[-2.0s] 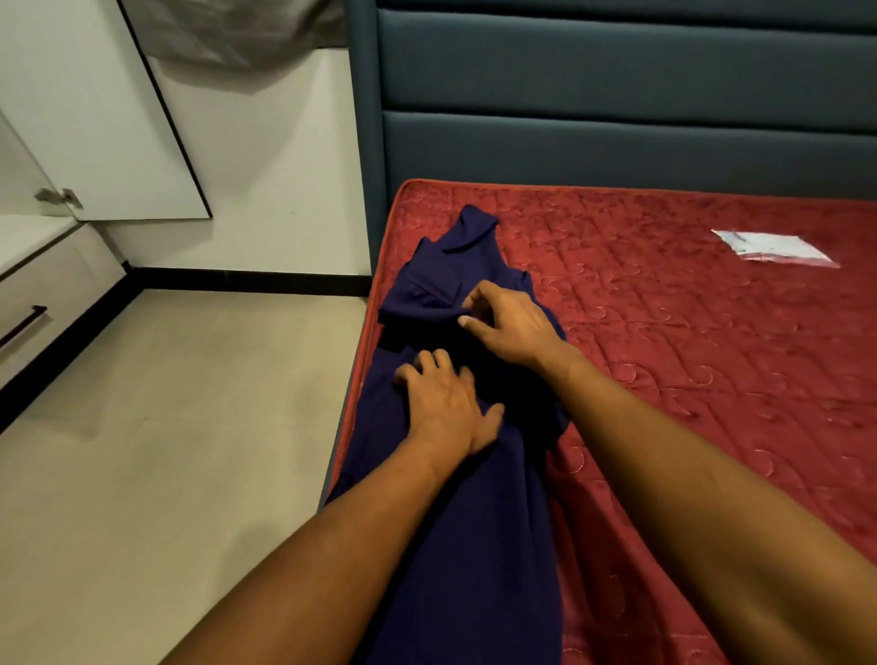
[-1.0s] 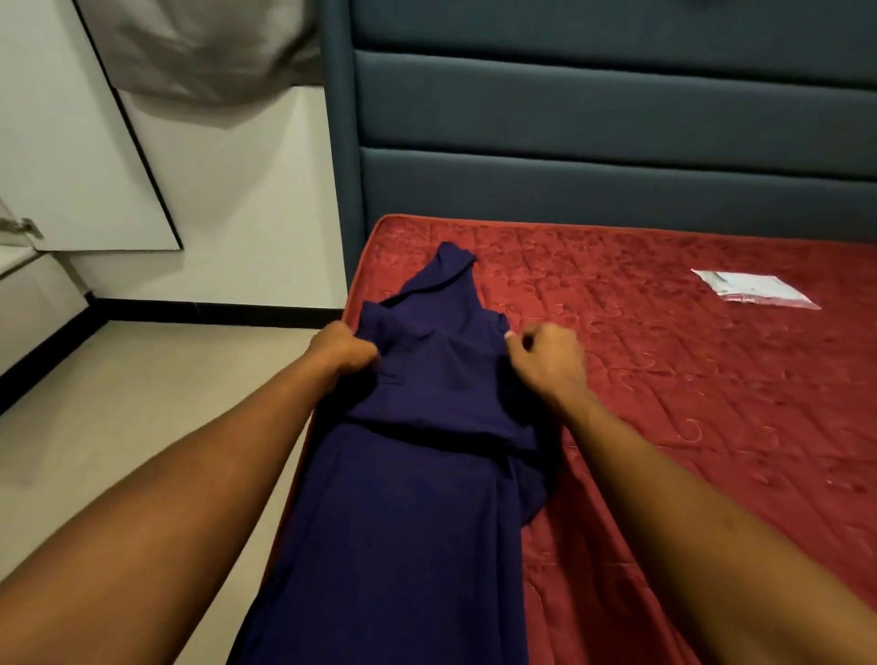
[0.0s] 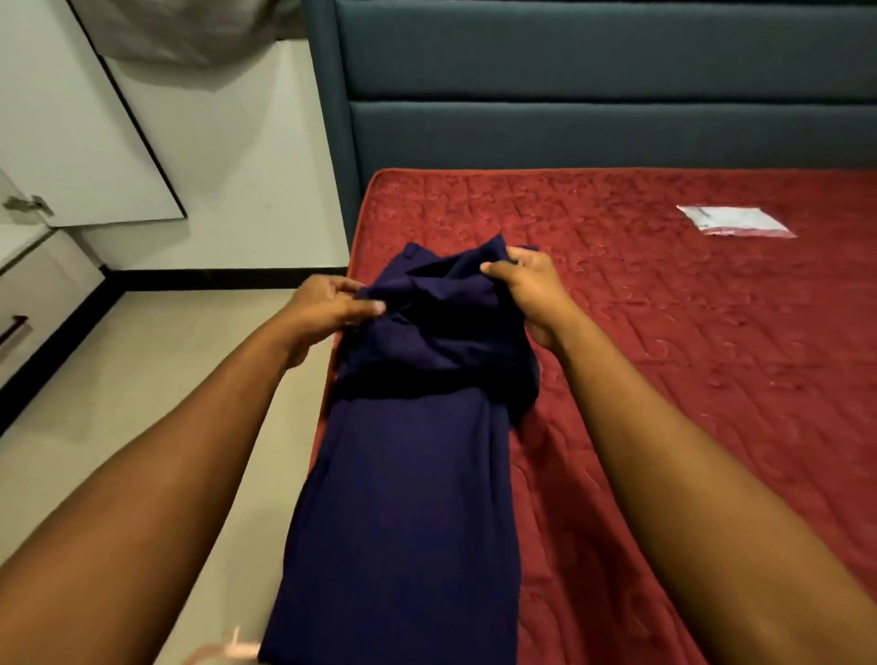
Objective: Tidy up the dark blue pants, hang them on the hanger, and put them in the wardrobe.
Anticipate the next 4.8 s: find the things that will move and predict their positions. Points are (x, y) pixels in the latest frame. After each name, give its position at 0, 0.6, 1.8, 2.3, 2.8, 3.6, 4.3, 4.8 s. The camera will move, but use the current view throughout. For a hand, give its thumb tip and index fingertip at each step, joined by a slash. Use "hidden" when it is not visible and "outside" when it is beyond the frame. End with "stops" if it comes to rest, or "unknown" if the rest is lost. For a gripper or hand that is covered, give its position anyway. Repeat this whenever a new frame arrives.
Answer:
dark blue pants: (418, 439) (417, 467) (404, 498) (412, 499) (412, 522) (391, 591) (403, 527) (395, 566)
peach plastic hanger: (241, 651) (241, 651) (241, 651) (241, 651) (241, 651) (241, 651) (241, 651) outside
left hand: (382, 307)/(379, 301) (357, 492)/(349, 426) (316, 486)/(360, 438) (231, 623)/(279, 594) (314, 649)/(316, 643) outside/(333, 648) outside/(300, 641) outside
right hand: (482, 276)/(480, 275) (489, 456)/(484, 442) (507, 507)/(493, 448) (486, 616)/(471, 535) outside (454, 631)/outside (383, 646)/(418, 585) outside

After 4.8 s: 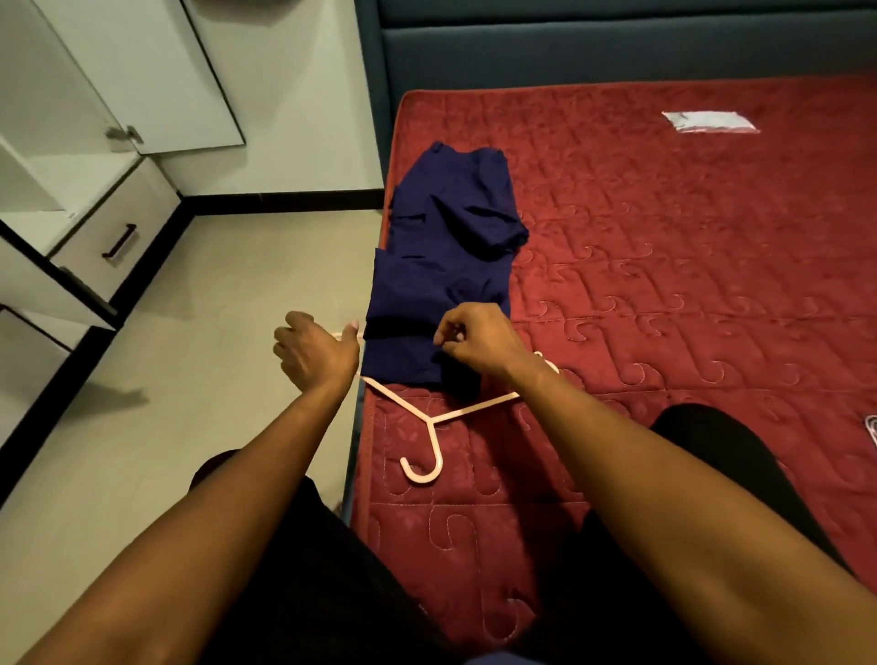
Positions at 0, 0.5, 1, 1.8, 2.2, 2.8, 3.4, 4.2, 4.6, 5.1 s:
dark blue pants: (441, 267) (446, 259) (437, 264) (437, 287) (434, 311) (439, 329) (436, 334) (438, 361) (434, 360) (427, 368)
peach plastic hanger: (433, 407) (413, 352) (442, 281) (450, 295) stops
left hand: (356, 327)/(312, 326) (339, 336)/(342, 330) (357, 305)/(343, 318) (368, 389)/(365, 378) (368, 399)/(358, 402) (383, 401)/(376, 408) (382, 393)/(382, 397) (399, 401)/(366, 410) (380, 383)/(361, 394) (363, 370)/(355, 377)
right hand: (453, 348)/(440, 343) (408, 325)/(424, 367) (478, 227)/(457, 275) (448, 359)/(460, 359) (463, 404)/(461, 403) (476, 411)/(479, 422) (461, 397)/(473, 400) (474, 391)/(490, 404) (483, 383)/(490, 394) (481, 380)/(486, 388)

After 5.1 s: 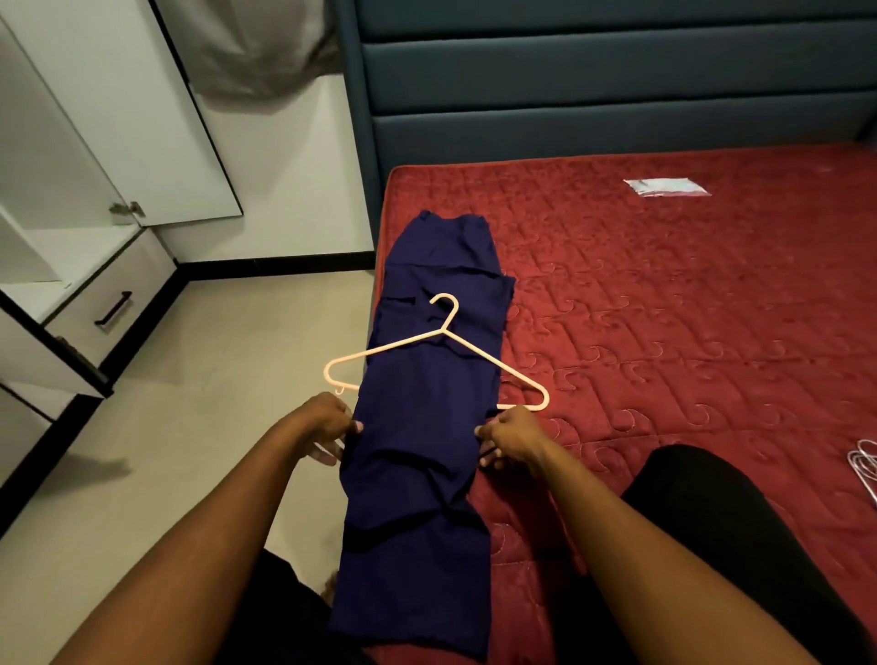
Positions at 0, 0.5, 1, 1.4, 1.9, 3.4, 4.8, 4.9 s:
dark blue pants: (425, 425) (426, 425) (426, 404) (436, 347) (444, 334) (426, 392) outside outside
peach plastic hanger: (441, 352) (441, 352) (441, 352) (441, 352) (441, 352) (442, 269) outside outside
left hand: (361, 430)/(352, 438) (357, 444)/(348, 449) (356, 446)/(332, 451) (437, 284)/(430, 291) (461, 286)/(445, 266) (360, 300)/(365, 294) outside outside
right hand: (477, 435)/(483, 442) (494, 437)/(493, 444) (492, 449)/(494, 454) (506, 298)/(514, 320) (512, 301)/(523, 315) (467, 263)/(462, 268) outside outside

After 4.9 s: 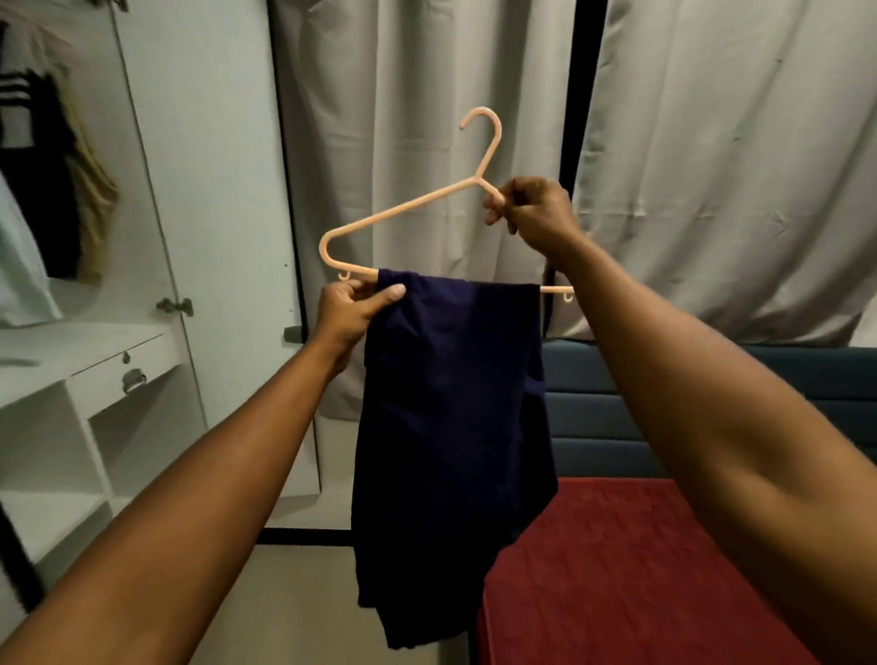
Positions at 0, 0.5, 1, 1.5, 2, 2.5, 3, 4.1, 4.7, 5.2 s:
dark blue pants: (449, 439) (370, 374) (280, 312) (211, 287) (198, 269) (133, 209) (74, 177) (24, 143) (43, 172) (66, 200)
peach plastic hanger: (459, 217) (361, 185) (291, 167) (199, 156) (171, 158) (129, 106) (51, 54) (1, 23) (22, 52) (46, 68)
left hand: (402, 293)/(396, 286) (323, 238)/(318, 237) (237, 205)/(229, 203) (167, 196)/(153, 192) (120, 155)/(119, 166) (46, 91)/(57, 103) outside (17, 52)/outside (33, 87)/(12, 78) (85, 142)/(59, 127)
right hand: (497, 203)/(487, 208) (395, 174)/(386, 177) (306, 160)/(302, 162) (211, 144)/(207, 145) (179, 147)/(175, 150) (162, 112)/(158, 116) (102, 55)/(99, 62) (21, 3)/(30, 5) (64, 36)/(66, 38) (126, 138)/(132, 130)

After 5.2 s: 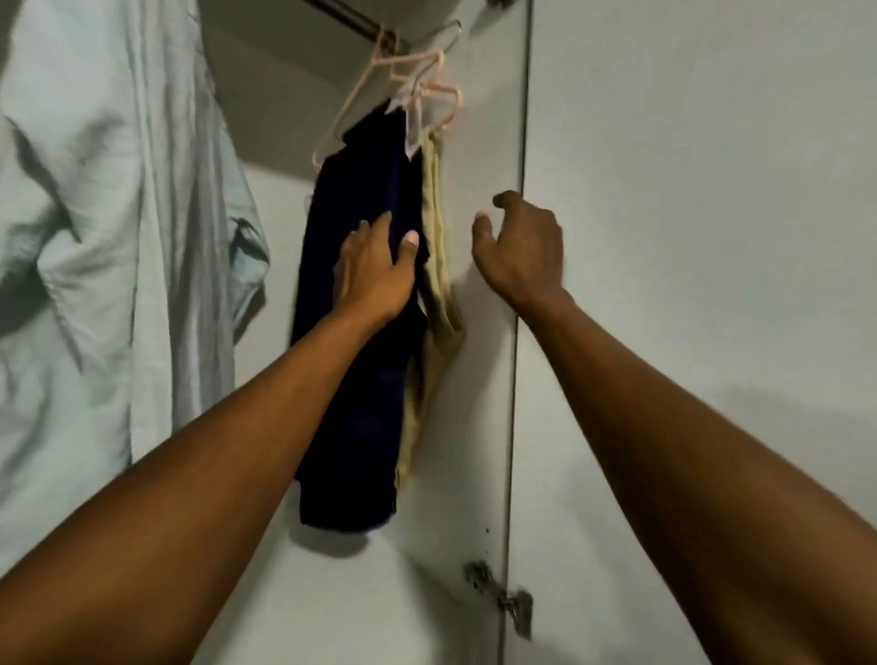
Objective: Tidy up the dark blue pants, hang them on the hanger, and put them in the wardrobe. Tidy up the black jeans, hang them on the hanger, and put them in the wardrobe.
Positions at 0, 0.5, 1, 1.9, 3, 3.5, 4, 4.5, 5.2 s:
left hand: (410, 233)/(384, 215) outside/(505, 644) unknown
right hand: (484, 212)/(500, 201) outside/(643, 657) unknown

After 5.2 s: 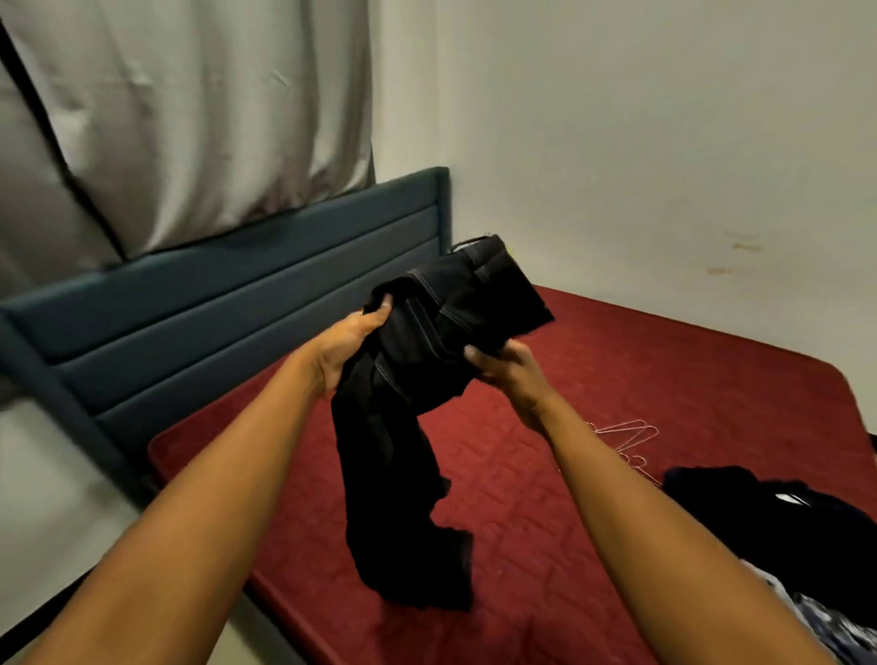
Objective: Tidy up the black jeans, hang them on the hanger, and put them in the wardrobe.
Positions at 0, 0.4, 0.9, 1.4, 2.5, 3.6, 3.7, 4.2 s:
black jeans: (411, 391) (390, 407) (384, 444) (421, 472) (324, 472) (357, 508) (356, 508) (365, 523)
left hand: (394, 303)/(411, 321) (358, 285)/(349, 284) (337, 305)/(314, 311) (361, 419)/(345, 370) (251, 424)/(260, 416) (254, 481)/(253, 488) (253, 478)/(249, 486) (318, 514)/(308, 521)
right hand: (460, 357)/(462, 342) (420, 285)/(426, 299) (410, 307)/(426, 308) (382, 354)/(374, 340) (381, 427)/(381, 419) (360, 423)/(373, 424) (359, 424)/(374, 424) (371, 437)/(378, 437)

